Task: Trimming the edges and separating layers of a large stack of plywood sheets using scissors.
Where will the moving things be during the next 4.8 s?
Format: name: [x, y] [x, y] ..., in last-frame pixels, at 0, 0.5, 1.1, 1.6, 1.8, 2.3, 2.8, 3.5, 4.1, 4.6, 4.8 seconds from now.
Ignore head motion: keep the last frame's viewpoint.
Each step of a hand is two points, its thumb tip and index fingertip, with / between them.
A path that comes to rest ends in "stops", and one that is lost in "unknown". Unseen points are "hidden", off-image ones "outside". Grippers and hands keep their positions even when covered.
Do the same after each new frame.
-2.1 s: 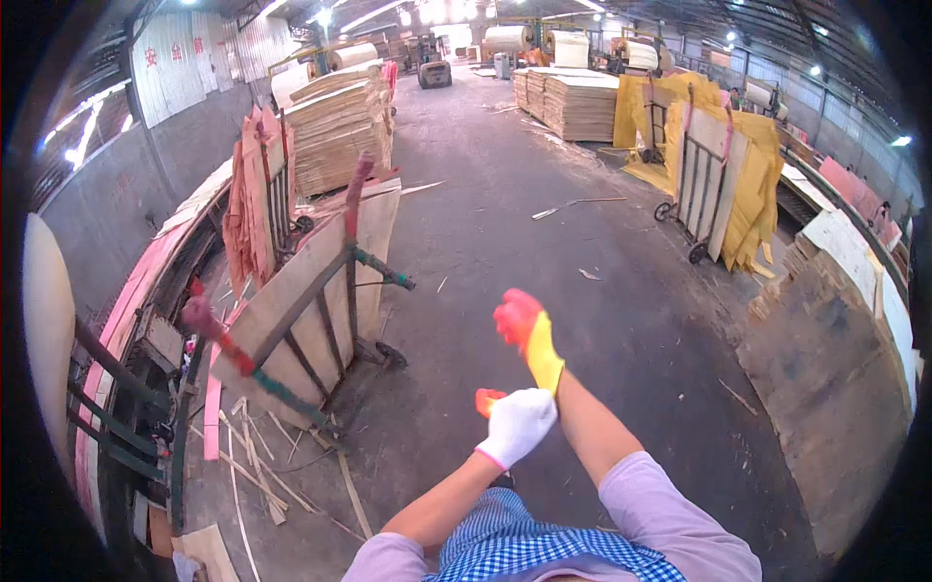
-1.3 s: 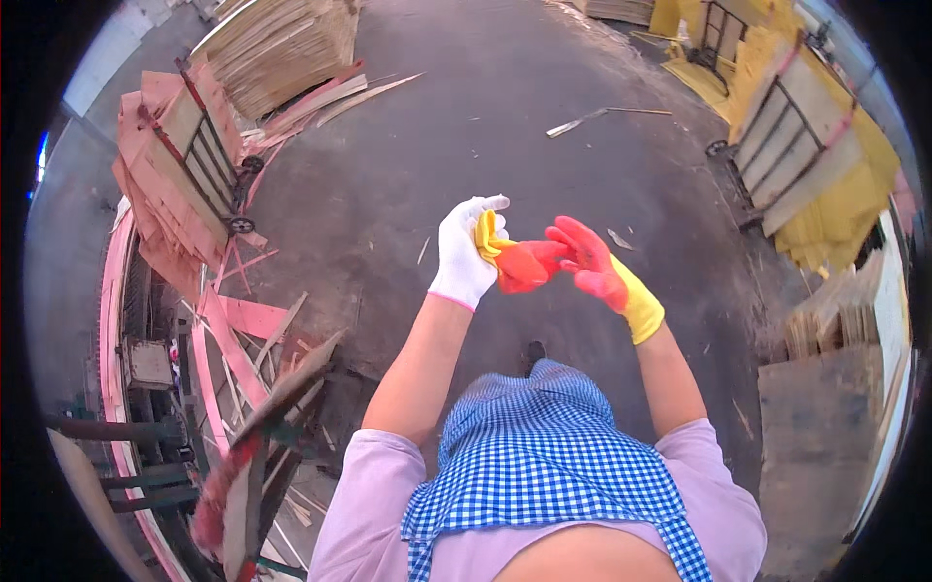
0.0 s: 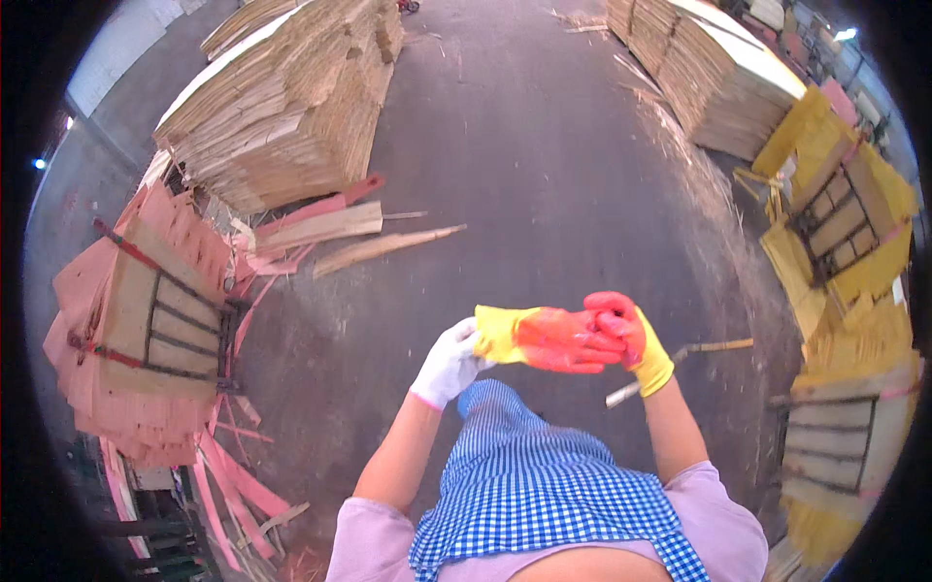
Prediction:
yellow and red work glove: [546, 338] [478, 144] [467, 86] [443, 38] [480, 19] outside outside outside outside outside outside
left hand: [484, 334]/[497, 320] [469, 140]/[477, 140] [450, 78]/[452, 79] [440, 37]/[434, 37] [471, 20]/[471, 19] outside outside outside outside outside outside
right hand: [604, 319]/[593, 301] [593, 163]/[595, 164] [471, 50]/[461, 62] [478, 11]/[476, 11] [519, 7]/[514, 12] outside outside outside outside outside outside

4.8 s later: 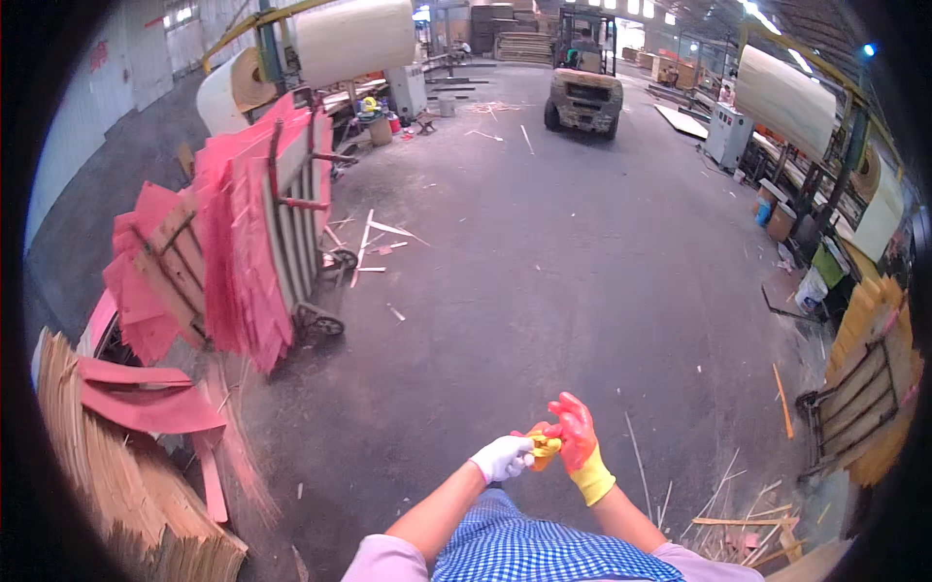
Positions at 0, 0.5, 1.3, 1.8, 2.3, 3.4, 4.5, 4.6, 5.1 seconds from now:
yellow and red work glove: [542, 445] [593, 349] [627, 185] [629, 161] hidden hidden hidden hidden hidden
left hand: [531, 446]/[535, 451] [596, 341]/[605, 343] [634, 197]/[637, 198] [642, 171]/[640, 167] [619, 122]/[616, 127] [635, 91]/[638, 89] [630, 83]/[632, 82] stops
right hand: [567, 418]/[564, 396] [618, 320]/[621, 313] [623, 171]/[635, 168] [633, 140]/[642, 141] [624, 118]/[632, 116] [644, 101]/[638, 104] [626, 98]/[623, 96] stops

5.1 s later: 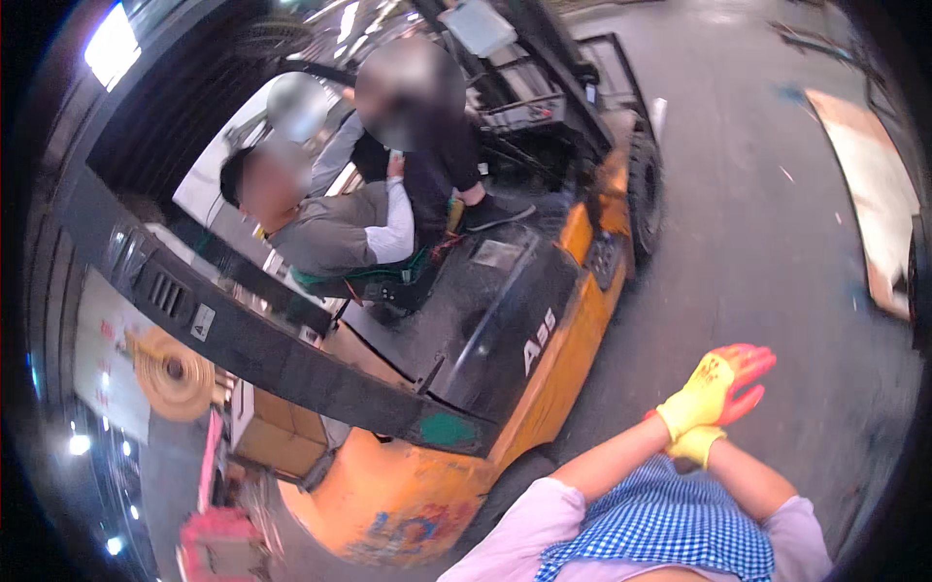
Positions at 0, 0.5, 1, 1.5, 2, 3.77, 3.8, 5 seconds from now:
left hand: [754, 394]/[769, 359] [738, 180]/[730, 161] [756, 104]/[746, 89] [723, 53]/[732, 49] [739, 46]/[748, 48] [757, 13]/[762, 17] [758, 13]/[764, 16] unknown
right hand: [650, 452]/[651, 435] [699, 271]/[695, 273] [734, 161]/[722, 162] [712, 82]/[707, 81] [726, 73]/[724, 74] [766, 38]/[771, 46] [767, 40]/[772, 47] unknown

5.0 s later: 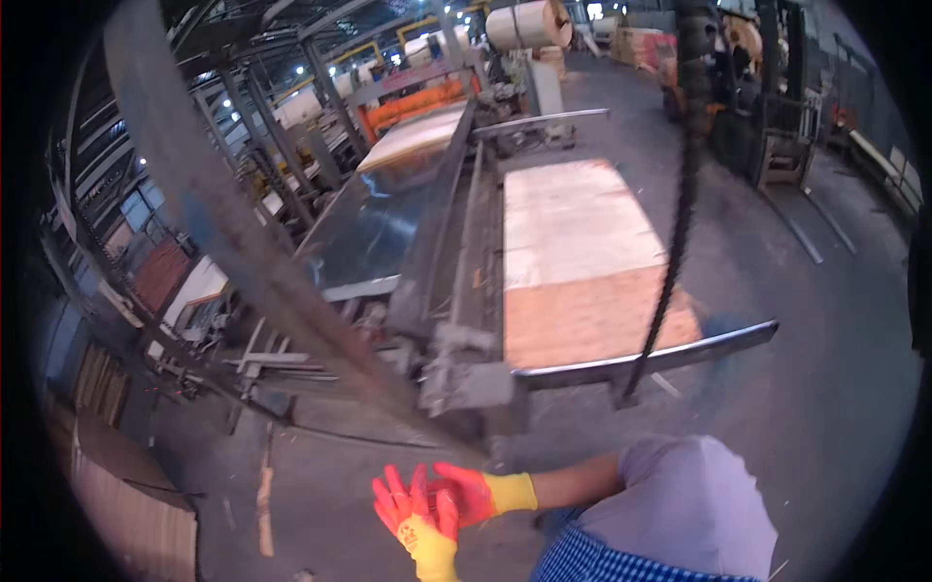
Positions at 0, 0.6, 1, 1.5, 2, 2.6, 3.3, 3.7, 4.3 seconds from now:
metal scissors: hidden hidden hidden hidden hidden hidden hidden [90, 453] [97, 432]
left hand: [432, 508]/[406, 486] [273, 538]/[272, 538] [210, 466]/[209, 463] [183, 512]/[185, 519] [122, 449]/[116, 452] unknown
right hand: [431, 480]/[412, 504] [283, 458]/[286, 465] [239, 435]/[245, 439] [184, 441]/[188, 442] [191, 417]/[195, 417] [134, 437]/[136, 439] [138, 431]/[140, 432] [100, 442]/[97, 450] [101, 431]/[99, 437]

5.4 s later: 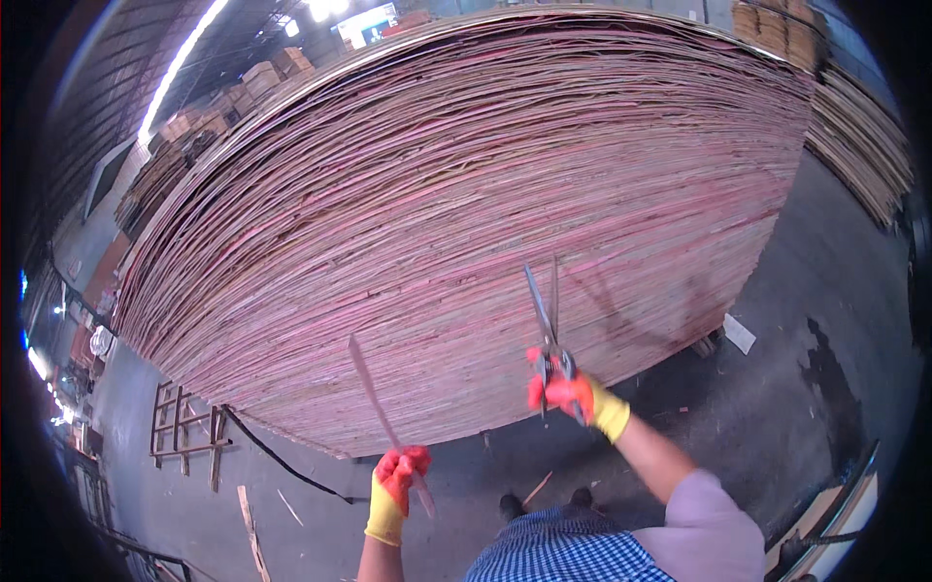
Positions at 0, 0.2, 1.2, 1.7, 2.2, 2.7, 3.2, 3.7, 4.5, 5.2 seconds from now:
metal scissors: [553, 351] [578, 404] [697, 336] [686, 76] [629, 46] [598, 44] [607, 45] [646, 50] [643, 48] [633, 44]
thin pink veneer strip: [389, 428] [403, 449] [478, 221] [495, 114] [467, 86] [468, 85] [466, 85] [475, 82] [495, 83] [490, 76]
left hand: [411, 459]/[422, 452] [412, 467]/[419, 462] [436, 233]/[473, 193] [515, 90]/[528, 49] [514, 62]/[520, 36] [513, 63]/[522, 35] [512, 65]/[521, 35] [498, 72]/[518, 31] [496, 84]/[523, 37] [485, 81]/[515, 31]
right hand: [552, 395]/[532, 354] [567, 442]/[553, 416] [681, 377]/[689, 350] [739, 124]/[726, 87] [694, 77]/[673, 48] [649, 77]/[648, 66] [661, 71]/[653, 52] [698, 73]/[681, 52] [690, 79]/[685, 57] [676, 74]/[679, 67]

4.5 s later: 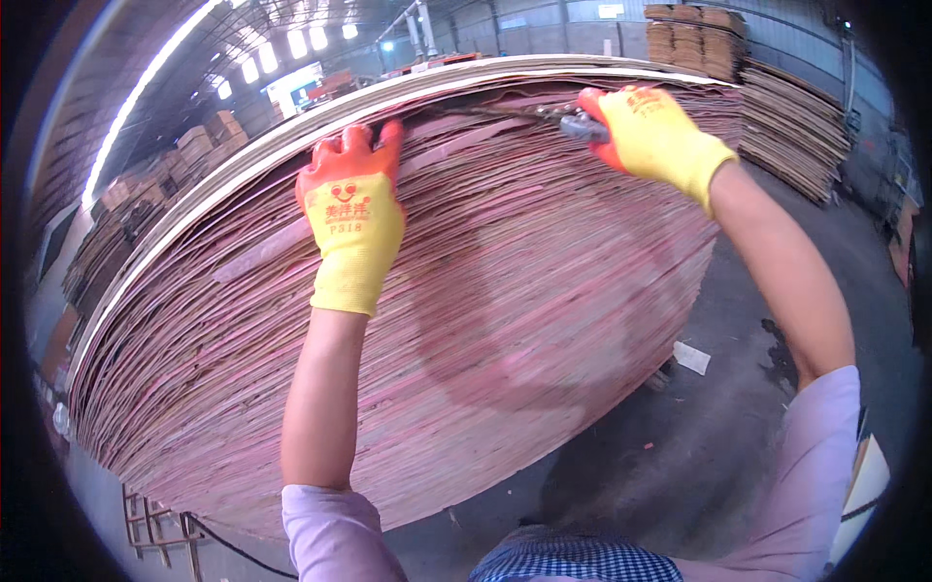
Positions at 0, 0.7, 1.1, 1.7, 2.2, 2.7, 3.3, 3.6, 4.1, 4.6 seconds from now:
metal scissors: [542, 115] [529, 112] [529, 106] [520, 125] [531, 129] [507, 114] [550, 124] [536, 128] [651, 230] [577, 292]
thin pink veneer strip: [364, 196] [355, 192] [367, 188] [347, 230] [353, 203] [337, 204] [348, 209] [361, 205] [453, 236] [420, 289]
left hand: [366, 196]/[392, 131] [351, 199]/[381, 126] [361, 199]/[385, 126] [336, 224]/[360, 148] [350, 202]/[371, 134] [348, 203]/[380, 139] [357, 203]/[372, 145] [360, 205]/[374, 143] [395, 264]/[420, 196] [497, 259]/[453, 228]
right hand: [601, 144]/[594, 117] [584, 141]/[587, 130] [594, 133]/[586, 136] [589, 166]/[583, 174] [576, 159]/[576, 143] [561, 151]/[585, 127] [596, 153]/[598, 121] [576, 164]/[580, 144] [647, 281]/[639, 247] [583, 327]/[587, 292]

